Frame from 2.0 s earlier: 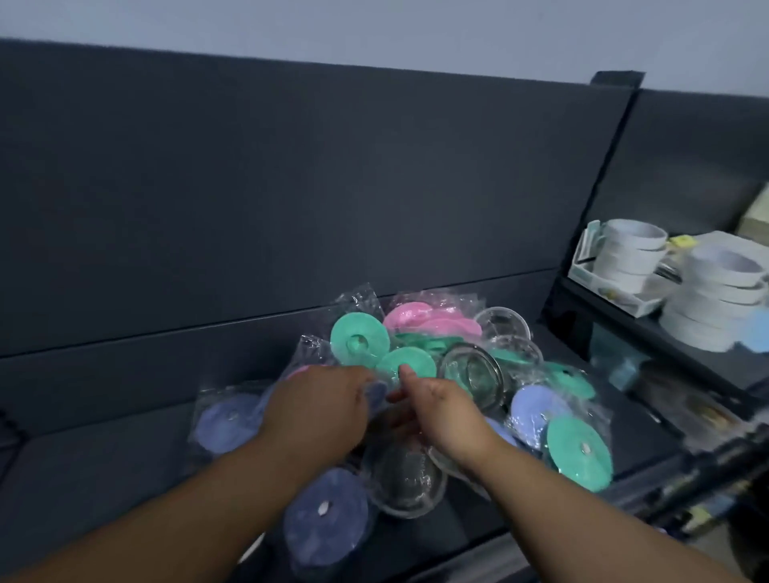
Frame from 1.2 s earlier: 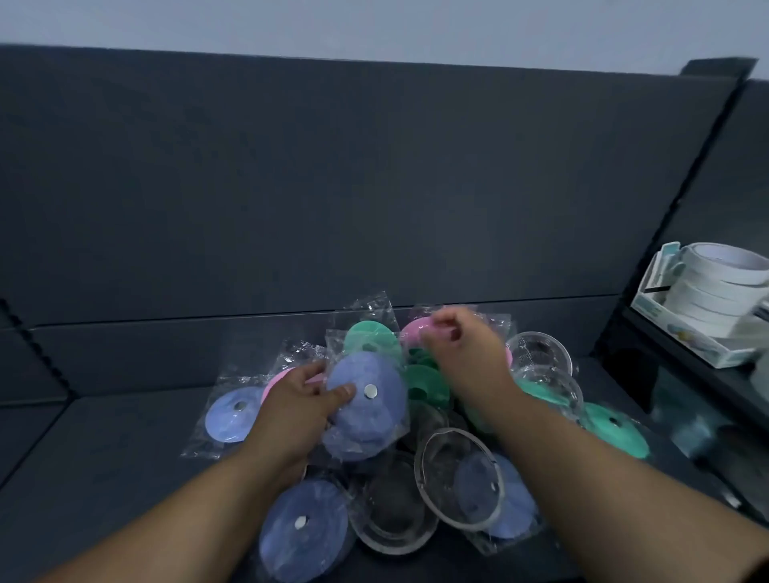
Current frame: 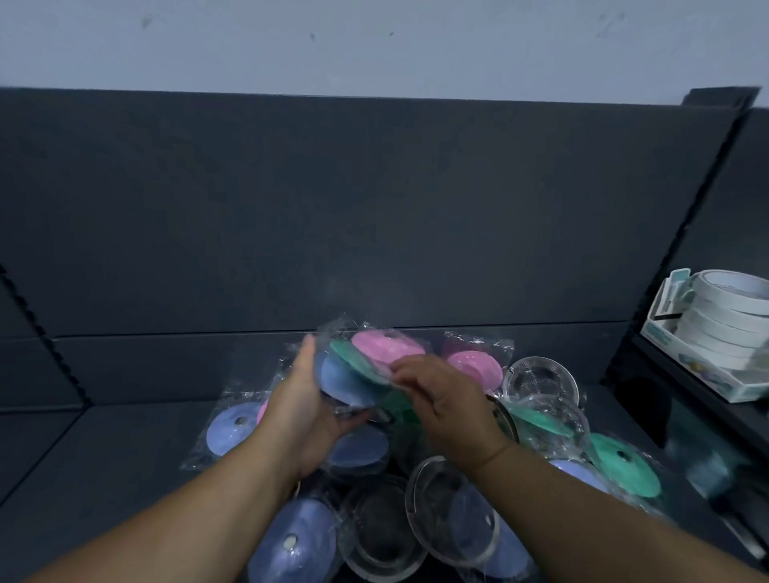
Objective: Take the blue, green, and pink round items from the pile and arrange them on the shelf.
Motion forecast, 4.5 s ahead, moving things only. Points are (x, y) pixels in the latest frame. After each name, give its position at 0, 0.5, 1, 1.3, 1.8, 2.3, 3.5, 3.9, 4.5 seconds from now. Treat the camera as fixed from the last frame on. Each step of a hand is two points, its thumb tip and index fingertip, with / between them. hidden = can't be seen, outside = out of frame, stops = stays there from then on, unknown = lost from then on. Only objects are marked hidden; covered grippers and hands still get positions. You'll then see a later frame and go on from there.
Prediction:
blue round drain cover in plastic wrap: (344, 381) (313, 368) (284, 356) (252, 366) (194, 394) (177, 437) outside hidden hidden
green round drain cover in plastic wrap: (356, 361) (346, 368) (317, 353) (287, 356) (230, 381) (207, 424) outside hidden hidden
pink round drain cover in plastic wrap: (387, 347) (369, 345) (348, 342) (320, 345) (262, 362) (236, 412) outside outside hidden
pink round drain cover in plastic wrap: hidden (389, 391) (363, 393) (354, 401) (335, 470) (309, 499) (168, 429) outside hidden
left hand: (325, 337)/(361, 356) (338, 382)/(336, 359) (308, 367)/(294, 338) (276, 370)/(258, 341) (221, 399)/(201, 366) (202, 442)/(195, 407) outside unknown
right hand: (402, 380)/(392, 376) (382, 390)/(390, 361) (360, 420)/(377, 381) (378, 371)/(387, 354) (298, 393)/(314, 366) (302, 510)/(310, 427) (198, 400)/(218, 366) outside unknown

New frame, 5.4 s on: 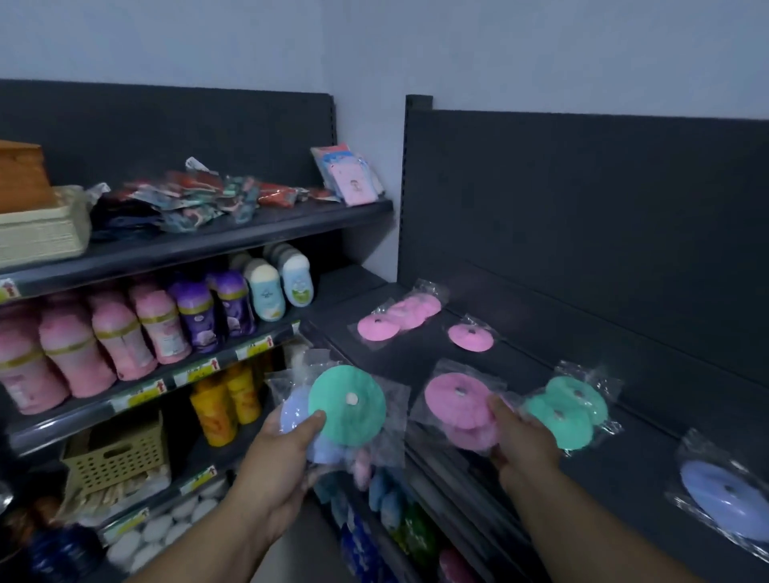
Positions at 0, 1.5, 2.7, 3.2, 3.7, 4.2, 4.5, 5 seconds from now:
blue round drain cover in plastic wrap: (305, 421) (372, 275) (415, 316) (573, 417) (737, 551) (730, 542) (726, 536) (702, 537)
green round drain cover in plastic wrap: (347, 405) (398, 271) (442, 338) (746, 500) outside (702, 513) (568, 431) (550, 438)
pink round drain cover in plastic wrap: (458, 399) (423, 364) hidden (441, 352) stops
pink round drain cover in plastic wrap: (472, 430) (437, 340) hidden (453, 343) stops
left hand: (322, 410)/(328, 392) (382, 271)/(383, 262) (424, 326)/(437, 309) (573, 410)/(580, 400) (711, 536)/(698, 486) (690, 496)/(695, 462) (557, 418)/(558, 392) (566, 473)/(580, 433)
right hand: (485, 393)/(494, 406) (423, 331)/(434, 322) (428, 361)/(441, 358) outside outside (767, 510)/(761, 508) (678, 528)/(716, 505) (663, 540)/(690, 515)

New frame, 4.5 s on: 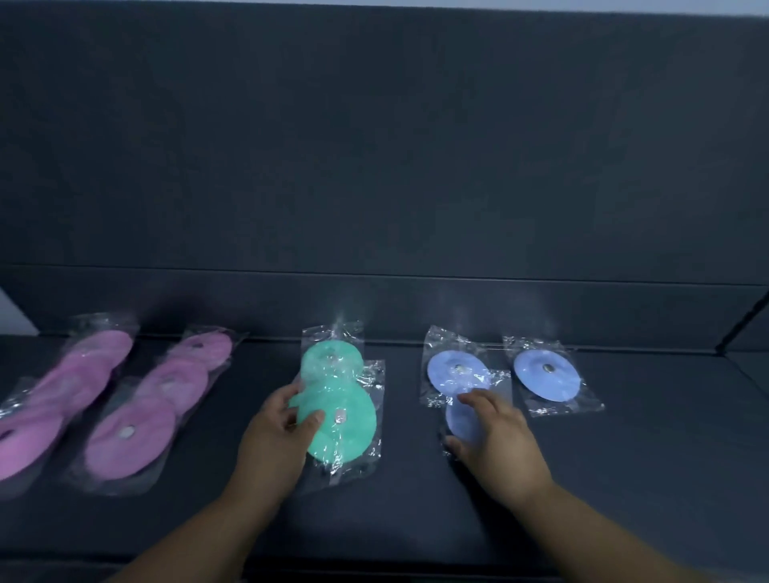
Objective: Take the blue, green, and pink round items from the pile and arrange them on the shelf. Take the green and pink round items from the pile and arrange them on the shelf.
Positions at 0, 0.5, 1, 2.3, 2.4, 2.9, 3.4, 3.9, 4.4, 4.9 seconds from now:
blue round drain cover in plastic wrap: (471, 416) (465, 431) (459, 440) hidden hidden hidden hidden hidden hidden hidden
green round drain cover in plastic wrap: (336, 420) (331, 439) (327, 439) hidden hidden hidden hidden hidden hidden hidden
left hand: (321, 414)/(310, 384) (353, 472)/(348, 408) (368, 486)/(366, 411) outside outside outside outside outside outside outside
right hand: (446, 436)/(457, 394) (442, 457)/(448, 418) (448, 474)/(461, 433) outside outside outside outside outside outside outside

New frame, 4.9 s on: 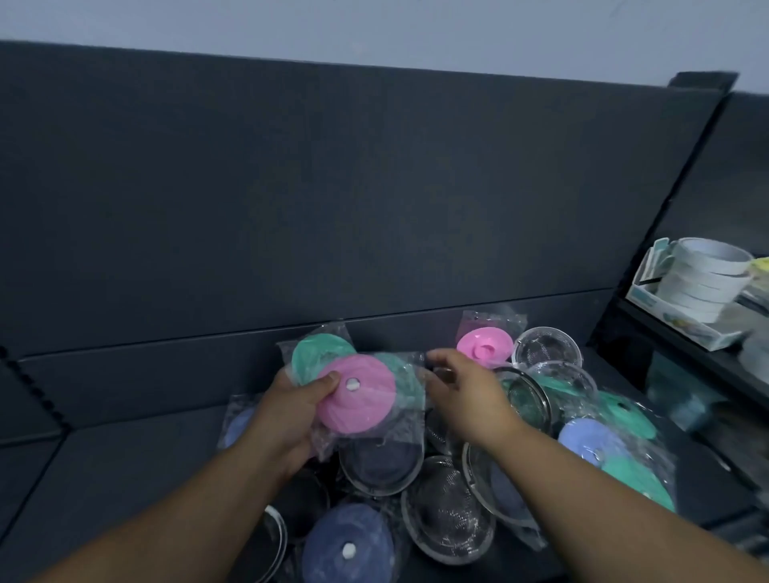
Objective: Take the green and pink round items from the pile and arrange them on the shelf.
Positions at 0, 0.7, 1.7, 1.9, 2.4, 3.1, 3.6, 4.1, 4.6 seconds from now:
green round drain cover in plastic wrap: (321, 359) (255, 398) hidden hidden hidden hidden hidden hidden hidden
green round drain cover in plastic wrap: (394, 385) (314, 426) outside hidden hidden hidden hidden hidden hidden
pink round drain cover in plastic wrap: (356, 393) (292, 408) outside hidden hidden hidden hidden hidden outside
green round drain cover in plastic wrap: hidden (385, 379) outside hidden hidden outside outside outside outside
left hand: (339, 375)/(328, 360) (271, 405)/(273, 400) unknown
right hand: (422, 376)/(424, 356) (384, 383)/(381, 374) outside unknown

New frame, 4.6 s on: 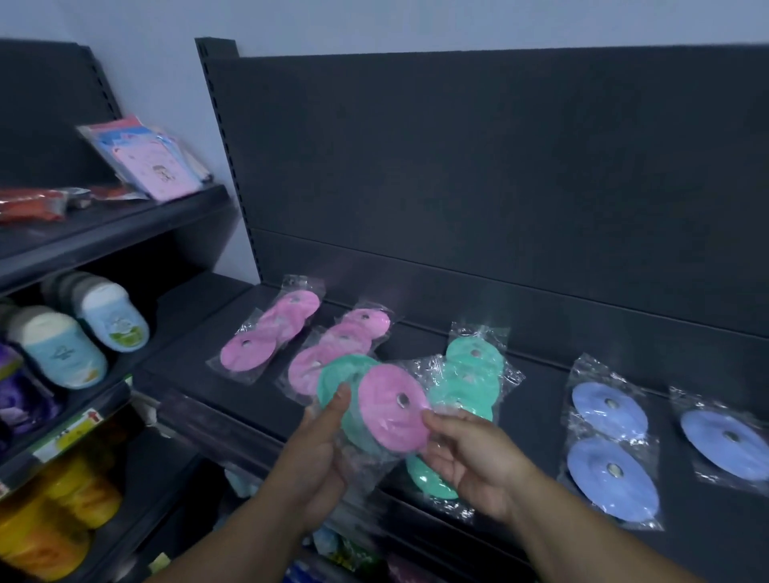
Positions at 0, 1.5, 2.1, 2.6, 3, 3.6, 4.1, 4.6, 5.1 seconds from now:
green round drain cover in plastic wrap: (344, 383) (132, 341) (294, 340) (489, 373) (559, 406) (548, 413) (531, 348) (534, 344) (536, 382)
green round drain cover in plastic wrap: (370, 421) (146, 355) (337, 369) (574, 433) (648, 436) (650, 429) (600, 410) (627, 364) (571, 411)
pink round drain cover in plastic wrap: (394, 408) (254, 380) (250, 373) (250, 373) hidden hidden hidden hidden hidden
blue round drain cover in plastic wrap: (609, 411) (609, 411) (609, 411) (609, 411) (609, 411) (609, 411) (609, 411) (609, 411) (600, 394)
left hand: (352, 388)/(372, 382) (115, 358)/(118, 329) (267, 337)/(271, 323) (471, 377)/(487, 364) (578, 416)/(569, 392) (557, 415)/(535, 370) (541, 352)/(526, 318) (548, 322)/(538, 316) (557, 378)/(559, 338)
right hand: (416, 418)/(422, 415) (206, 383)/(210, 374) (339, 380)/(343, 377) (605, 417)/(591, 418) (663, 404)/(657, 408) (667, 417)/(657, 407) (648, 431)/(622, 391) (641, 344)/(641, 338) (580, 337)/(581, 321)

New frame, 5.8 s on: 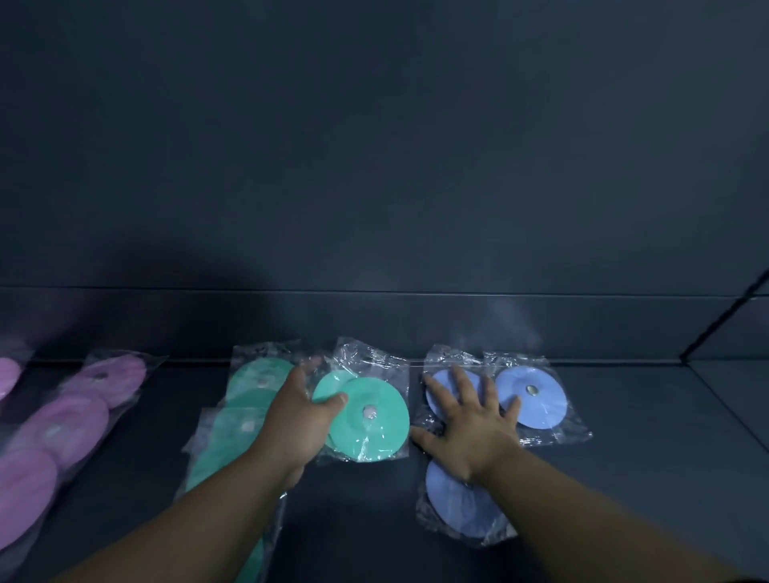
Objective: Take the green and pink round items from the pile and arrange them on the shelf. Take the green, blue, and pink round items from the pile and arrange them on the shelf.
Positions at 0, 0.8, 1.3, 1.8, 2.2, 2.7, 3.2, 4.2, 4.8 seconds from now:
blue round drain cover in plastic wrap: (465, 495) (530, 495) (528, 494) (519, 472) (554, 485) (554, 485) hidden hidden hidden
green round drain cover in plastic wrap: (338, 394) (377, 395) (385, 396) (385, 396) (385, 396) (385, 396) hidden hidden hidden
green round drain cover in plastic wrap: (368, 418) (404, 423) (398, 461) (408, 443) (398, 455) (398, 455) hidden hidden hidden
blue round drain cover in plastic wrap: (455, 392) (508, 394) (517, 395) (520, 397) (520, 397) (520, 397) hidden hidden hidden
left hand: (346, 394)/(327, 359) (432, 453)/(415, 392) (431, 516)/(401, 458) (448, 457)/(388, 393) (546, 553)/(500, 489) outside outside outside outside
right hand: (408, 424)/(428, 369) (469, 416)/(482, 369) (472, 418)/(483, 373) (493, 467)/(499, 403) (611, 543)/(602, 491) outside unknown

